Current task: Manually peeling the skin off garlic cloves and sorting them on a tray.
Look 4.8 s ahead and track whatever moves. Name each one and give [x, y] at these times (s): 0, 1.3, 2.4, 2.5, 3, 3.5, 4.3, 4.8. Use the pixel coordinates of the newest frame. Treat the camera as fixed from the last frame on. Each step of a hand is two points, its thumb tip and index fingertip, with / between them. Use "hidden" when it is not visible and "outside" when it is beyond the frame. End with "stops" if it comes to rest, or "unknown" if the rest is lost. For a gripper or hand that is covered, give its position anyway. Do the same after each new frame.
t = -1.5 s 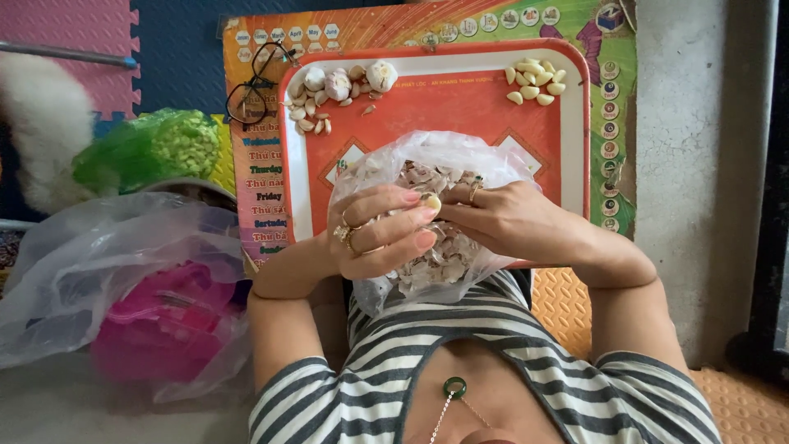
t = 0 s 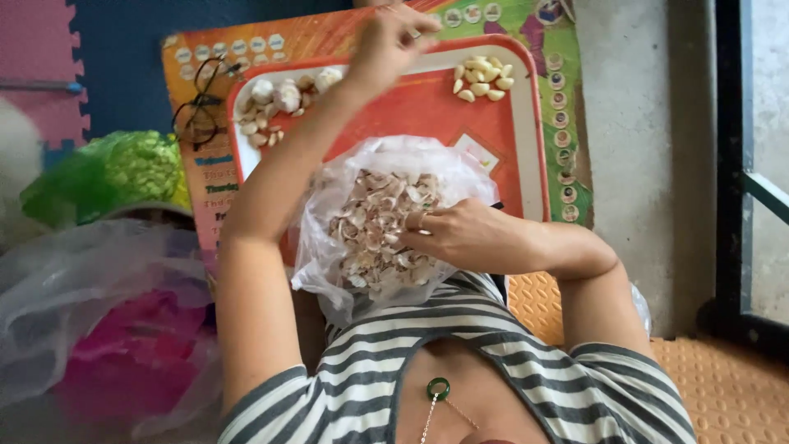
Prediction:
garlic clove: hidden hidden [380, 210] [392, 204] [392, 195] [378, 210] [383, 212] [388, 211]
small black-handled knife: hidden hidden [420, 210] [419, 209] [419, 199] [421, 226] [417, 217] [415, 220]
left hand: [431, 42]/[437, 25] [276, 118]/[278, 103] [387, 222]/[391, 220] [378, 210]/[385, 209] [385, 216]/[391, 211] [377, 214]/[377, 199] [386, 221]/[385, 199] [388, 217]/[380, 210]
right hand: [439, 244]/[401, 232] [412, 241]/[395, 219] [435, 211]/[402, 190] [440, 212]/[405, 195] [436, 203]/[405, 173] [445, 229]/[405, 198] [436, 220]/[402, 199] [431, 225]/[399, 201]

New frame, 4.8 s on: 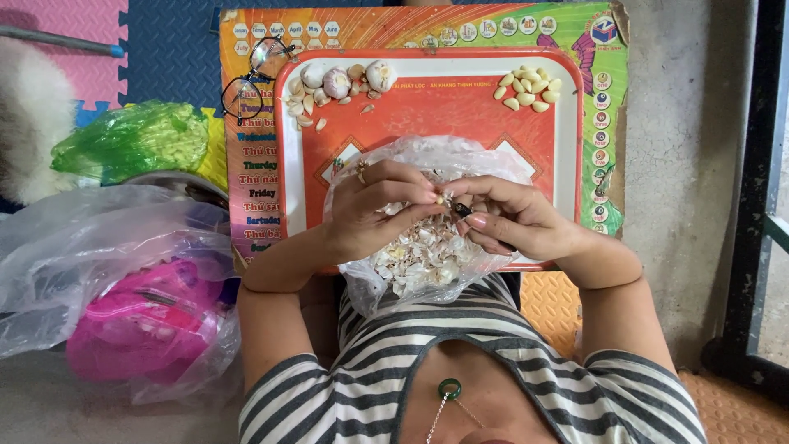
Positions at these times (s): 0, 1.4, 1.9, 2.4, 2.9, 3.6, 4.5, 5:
garlic clove: [440, 199] [442, 193] [438, 196] [442, 199] [440, 194] [425, 189] [438, 199] [440, 191]
small black-handled knife: [464, 211] [460, 206] [458, 207] [460, 203] [459, 198] [487, 198] [468, 207] [467, 203]
left hand: [439, 205]/[437, 195] [432, 204]/[436, 197] [430, 208]/[434, 205] [438, 212]/[443, 222] [436, 199]/[441, 183] [421, 200]/[413, 187] [428, 204]/[425, 193] [427, 198]/[424, 187]
right hand: [479, 217]/[450, 190] [475, 212]/[453, 179] [468, 214]/[446, 190] [469, 209]/[446, 190] [476, 204]/[455, 183] [498, 198]/[484, 165] [472, 218]/[452, 196] [478, 210]/[456, 187]

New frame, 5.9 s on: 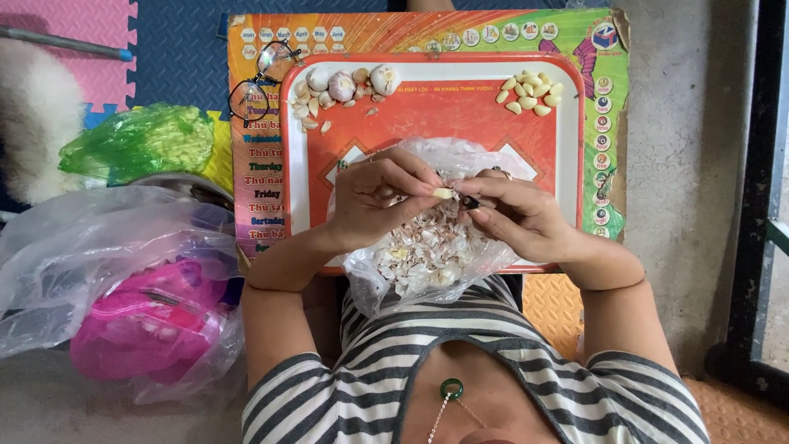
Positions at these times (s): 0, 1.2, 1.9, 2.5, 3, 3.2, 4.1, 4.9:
small black-handled knife: [471, 203] [464, 208] [465, 209] [464, 207] [463, 205] [460, 210] [460, 207] [467, 220]
left hand: [431, 200]/[429, 191] [428, 202]/[424, 173] [427, 202]/[427, 179] [432, 202]/[438, 191] [434, 205]/[433, 181] [434, 201]/[435, 184] [426, 203]/[428, 184] [434, 215]/[433, 203]
right hand: [477, 210]/[456, 188] [468, 213]/[447, 190] [469, 219]/[449, 195] [466, 210]/[448, 192] [478, 211]/[457, 189] [473, 215]/[453, 187] [475, 211]/[456, 190] [460, 225]/[446, 199]

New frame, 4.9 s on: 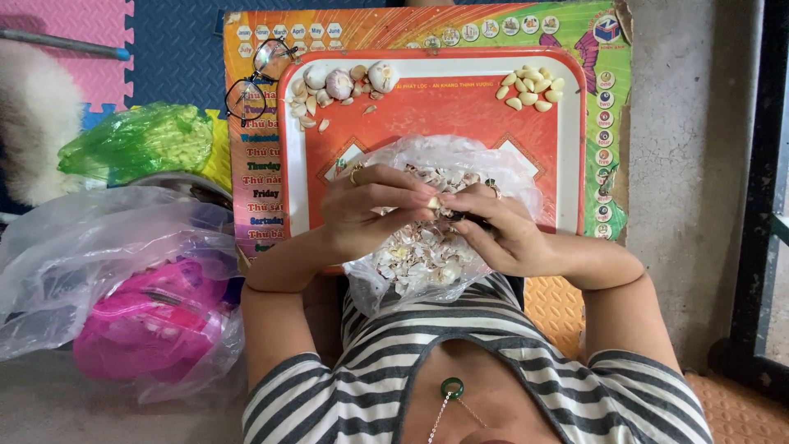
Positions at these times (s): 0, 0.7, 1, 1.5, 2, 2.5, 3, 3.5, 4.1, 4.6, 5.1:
left hand: [432, 214]/[430, 202] [429, 217]/[435, 209] [428, 217]/[432, 210] [429, 217]/[433, 210] [429, 215]/[430, 210] [428, 210]/[439, 215] [425, 219]/[444, 214] [425, 211]/[430, 211] [427, 207]/[434, 207] [430, 214]/[438, 217] [439, 210]/[445, 217]
right hand: [460, 224]/[445, 198] [465, 223]/[445, 203] [461, 228]/[443, 201] [462, 227]/[445, 206] [478, 217]/[455, 199] [466, 220]/[452, 184] [472, 197]/[442, 180] [479, 214]/[452, 187] [479, 217]/[455, 186] [470, 216]/[453, 188] [476, 212]/[457, 184]

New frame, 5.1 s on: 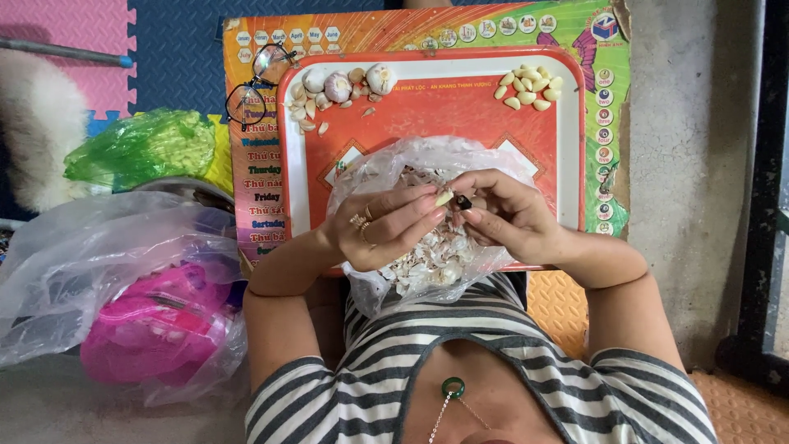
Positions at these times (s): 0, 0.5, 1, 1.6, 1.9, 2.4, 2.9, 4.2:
garlic clove: [444, 197] [442, 194] [437, 192] [426, 205] [402, 198] [415, 182] [422, 192] [437, 206]
small black-handled knife: [464, 202] [465, 203] [462, 202] [479, 204] [472, 206] [458, 199] [477, 208] [475, 216]
left hand: [437, 210]/[443, 217] [429, 203]/[433, 203] [442, 208]/[440, 184] [427, 219]/[424, 203] [402, 209]/[397, 192] [410, 193]/[411, 174] [416, 203]/[419, 174] [431, 218]/[430, 204]
right hand: [475, 211]/[455, 184] [477, 211]/[461, 188] [474, 209]/[457, 184] [491, 212]/[473, 189] [486, 211]/[456, 192] [452, 207]/[456, 194] [474, 222]/[449, 205] [471, 220]/[448, 200]

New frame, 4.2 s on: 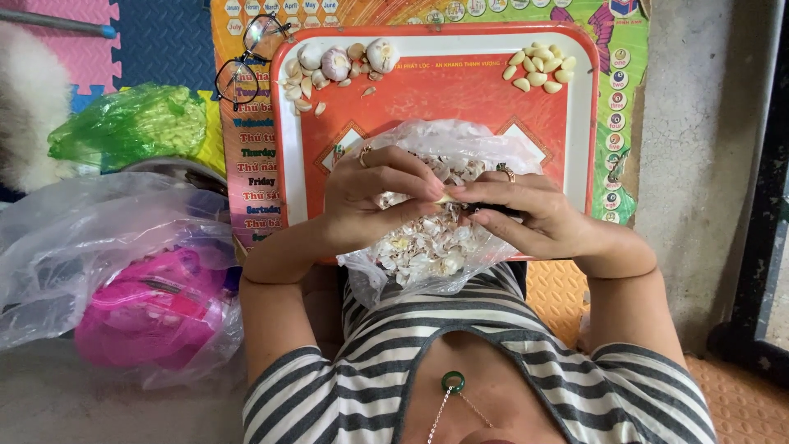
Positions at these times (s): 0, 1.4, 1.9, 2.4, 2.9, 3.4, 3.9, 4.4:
small black-handled knife: [483, 208] [483, 211] [477, 210] [480, 196] [475, 202] [482, 201] [478, 202] [495, 193]
left hand: [437, 210]/[437, 195] [435, 208]/[446, 206] [438, 205]/[442, 192] [432, 198]/[438, 182] [430, 198]/[439, 169] [429, 199]/[436, 169] [431, 197]/[435, 166] [437, 198]/[441, 168]
right hand: [478, 212]/[456, 191] [483, 211]/[454, 200] [486, 217]/[461, 194] [486, 202]/[463, 184] [478, 209]/[460, 179] [483, 202]/[460, 186] [478, 211]/[457, 180] [501, 198]/[474, 181]

